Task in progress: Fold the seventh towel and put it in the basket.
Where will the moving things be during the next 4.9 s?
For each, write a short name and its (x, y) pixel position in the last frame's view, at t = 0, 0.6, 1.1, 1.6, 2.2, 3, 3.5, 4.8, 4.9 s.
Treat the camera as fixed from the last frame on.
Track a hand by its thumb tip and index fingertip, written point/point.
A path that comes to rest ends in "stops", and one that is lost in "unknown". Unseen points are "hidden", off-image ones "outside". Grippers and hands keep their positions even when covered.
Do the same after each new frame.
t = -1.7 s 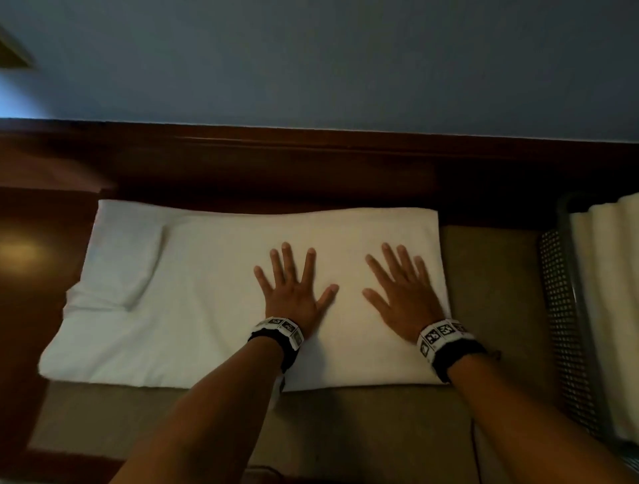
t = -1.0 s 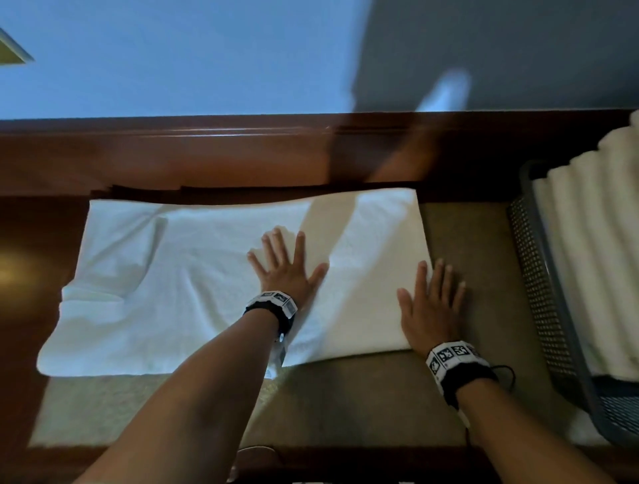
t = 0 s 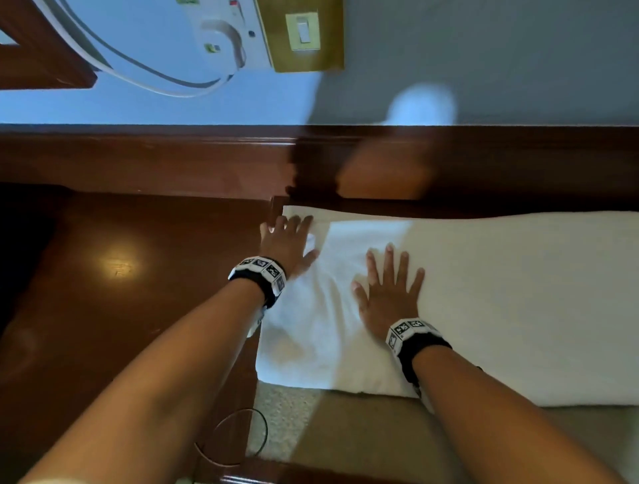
white hotel towel: (489, 304) (472, 299) (465, 303) (457, 300) (466, 308) (466, 312) (459, 319) (537, 309) (530, 305)
left hand: (316, 250)/(308, 217) (311, 212)/(299, 215) (289, 232)/(286, 236) (274, 232)/(275, 241) (272, 323)/(254, 314) (326, 342)/(320, 307) (284, 350)/(250, 353) (452, 336)/(428, 293) (456, 337)/(430, 295)
right hand: (360, 283)/(374, 252) (359, 283)/(372, 253) (370, 236)/(374, 214) (374, 221)/(376, 214) (378, 337)/(392, 302) (382, 333)/(397, 300) (382, 336)/(396, 300) (475, 276)/(507, 288) (467, 261)/(487, 273)

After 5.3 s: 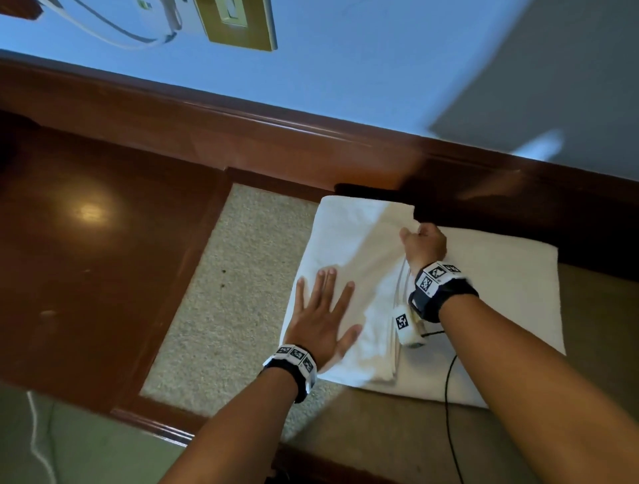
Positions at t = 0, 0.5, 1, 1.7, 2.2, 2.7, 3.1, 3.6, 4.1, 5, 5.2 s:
white hotel towel: (424, 304) (432, 314) (439, 312) (439, 312) (439, 312) (439, 312) (433, 315) (423, 323) (379, 303) (366, 293) (367, 295)
left hand: (358, 324)/(346, 282) (356, 321)/(347, 283) (362, 307)/(365, 277) (367, 241)/(368, 212) (382, 308)/(375, 270) (415, 348)/(402, 307) (417, 349)/(403, 307) (410, 324)/(403, 316) (328, 276)/(347, 296) (316, 264)/(306, 265) (360, 265)/(360, 228)
right hand: (404, 230)/(409, 234) (387, 291)/(402, 294) (377, 302)/(392, 272) (382, 306)/(405, 276) (402, 312)/(412, 283) (532, 369)/(559, 352) (528, 364)/(547, 371) (505, 335)/(511, 318) (350, 323)/(350, 306) (372, 314)/(394, 281) (376, 314)/(396, 281)

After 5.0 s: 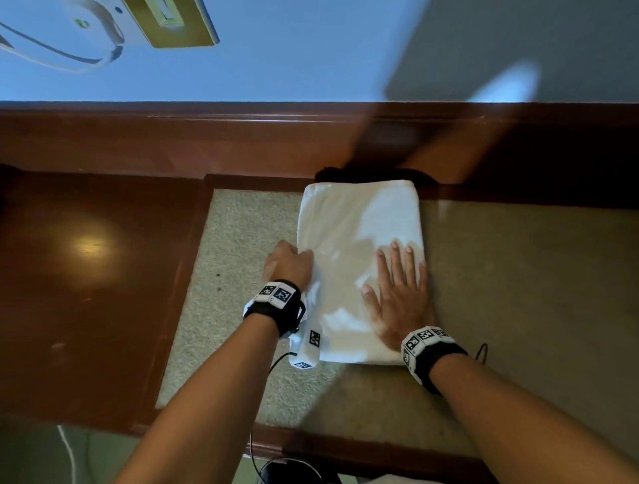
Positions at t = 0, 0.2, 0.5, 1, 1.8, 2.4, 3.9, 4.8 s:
white hotel towel: (359, 269) (360, 271) (360, 271) (360, 271) (360, 271) (360, 296) (349, 362) (352, 363)
left hand: (305, 250)/(296, 253) (347, 242)/(342, 206) (335, 226)/(334, 199) (332, 228)/(324, 200) (371, 351)/(357, 304) (345, 380)/(338, 325) (322, 274)/(326, 250) (307, 316)/(300, 283)
right hand: (368, 288)/(385, 252) (372, 288)/(386, 252) (373, 287)/(386, 251) (373, 286)/(384, 251) (390, 310)/(421, 280) (393, 332)/(417, 287) (395, 281)/(400, 258) (397, 356)/(410, 320)

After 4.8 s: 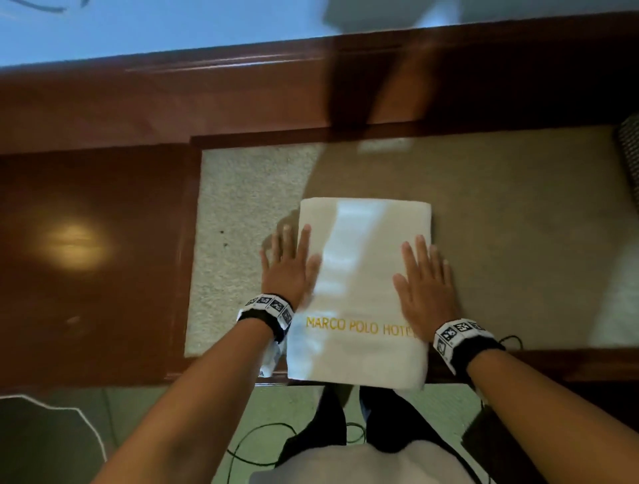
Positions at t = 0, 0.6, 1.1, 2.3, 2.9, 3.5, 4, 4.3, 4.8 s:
white hotel towel: (361, 289) (361, 289) (361, 289) (399, 266) outside outside outside outside outside
left hand: (314, 256)/(303, 228) (324, 306)/(318, 273) (332, 322)/(318, 285) (368, 263)/(366, 219) outside outside outside outside outside
right hand: (400, 277)/(408, 246) (384, 317)/(391, 283) (375, 331)/(387, 295) (443, 270)/(462, 225) outside outside outside outside outside

